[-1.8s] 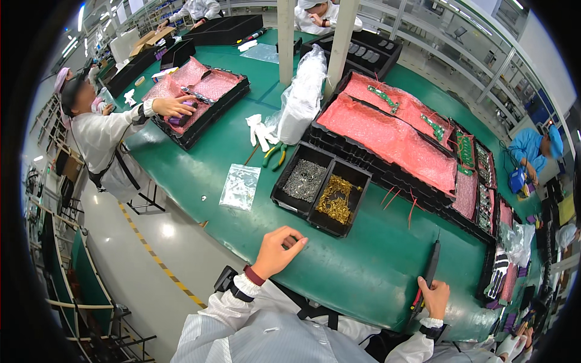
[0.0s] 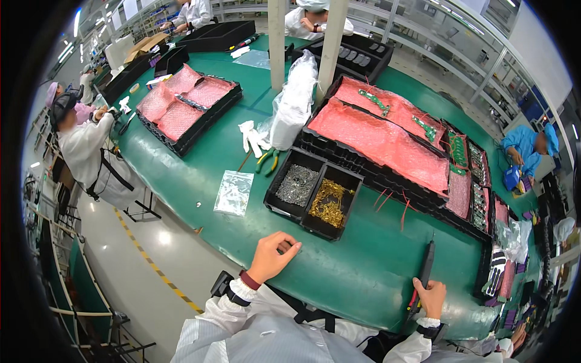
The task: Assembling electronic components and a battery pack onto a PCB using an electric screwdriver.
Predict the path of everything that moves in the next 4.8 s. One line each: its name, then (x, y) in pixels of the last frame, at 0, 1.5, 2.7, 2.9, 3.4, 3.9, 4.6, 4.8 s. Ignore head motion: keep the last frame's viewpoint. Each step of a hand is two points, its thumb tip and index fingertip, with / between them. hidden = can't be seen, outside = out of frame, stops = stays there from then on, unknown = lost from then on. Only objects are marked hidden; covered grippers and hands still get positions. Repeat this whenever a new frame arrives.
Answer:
left hand: (298, 246)/(293, 245) (300, 247)/(294, 247) (282, 235)/(276, 234) stops

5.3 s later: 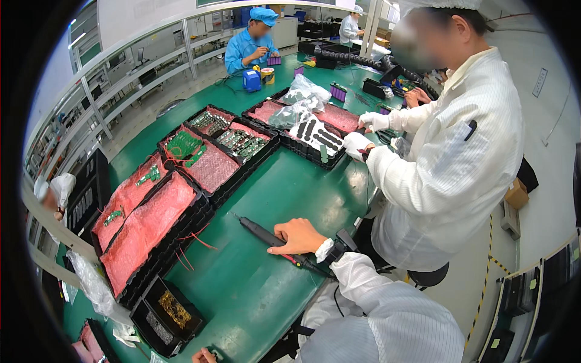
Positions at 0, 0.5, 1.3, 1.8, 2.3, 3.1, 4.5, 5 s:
purple battery pack with green circuit board: hidden hidden hidden hidden hidden hidden (312, 182) (278, 223)
right hand: (273, 252)/(287, 242) (273, 252)/(286, 241) (272, 252)/(288, 242) (272, 235)/(287, 238) (276, 228)/(287, 232) (283, 211)/(287, 216) (325, 171)/(321, 165) (286, 216)/(279, 209)

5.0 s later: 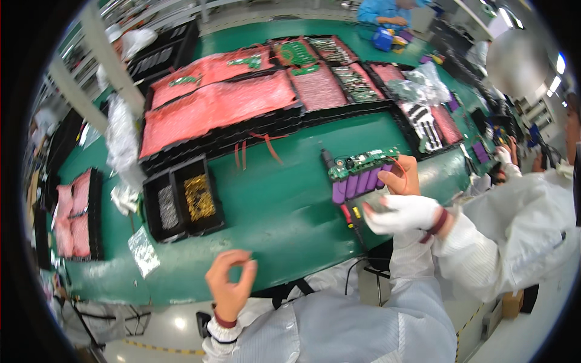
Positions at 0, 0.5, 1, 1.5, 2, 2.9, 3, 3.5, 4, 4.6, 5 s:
purple battery pack with green circuit board: (363, 176) (228, 272) (76, 247) (82, 237) (83, 232) stops
black electric screwdriver with red lever: (343, 201) (343, 201) (343, 201) (343, 201) (343, 201) (337, 189) stops
left hand: (251, 264)/(244, 257) (236, 281)/(233, 275) (76, 249)/(78, 253) (79, 241)/(82, 247) (146, 279)/(146, 282) (238, 262)/(239, 270) stops
right hand: (376, 174)/(372, 164) (281, 258)/(276, 238) (358, 188)/(353, 194) (383, 190)/(378, 195) (351, 206)/(355, 197) (329, 206)/(336, 184) (329, 205)/(336, 182) (326, 202)/(331, 176) (329, 202)/(330, 176) stops

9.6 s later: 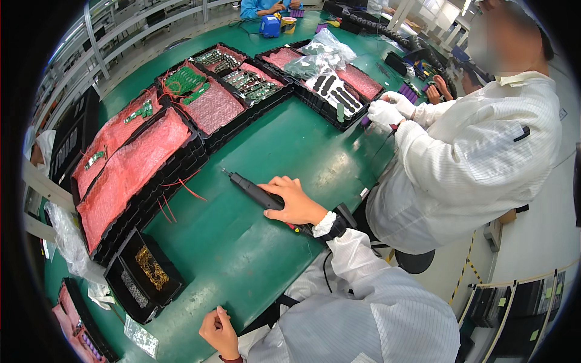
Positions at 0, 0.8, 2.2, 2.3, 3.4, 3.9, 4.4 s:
left hand: (218, 309)/(222, 314) (218, 309)/(223, 315) (200, 309)/(210, 320) (200, 309)/(210, 321) (230, 318)/(234, 333) (232, 320)/(234, 332) (223, 352)/(228, 362)
right hand: (267, 215)/(259, 188) (342, 116)/(344, 115) (304, 177)/(305, 178) (304, 178)/(305, 179) (324, 175)/(327, 159) (322, 176)/(325, 162) (325, 172)/(327, 160)

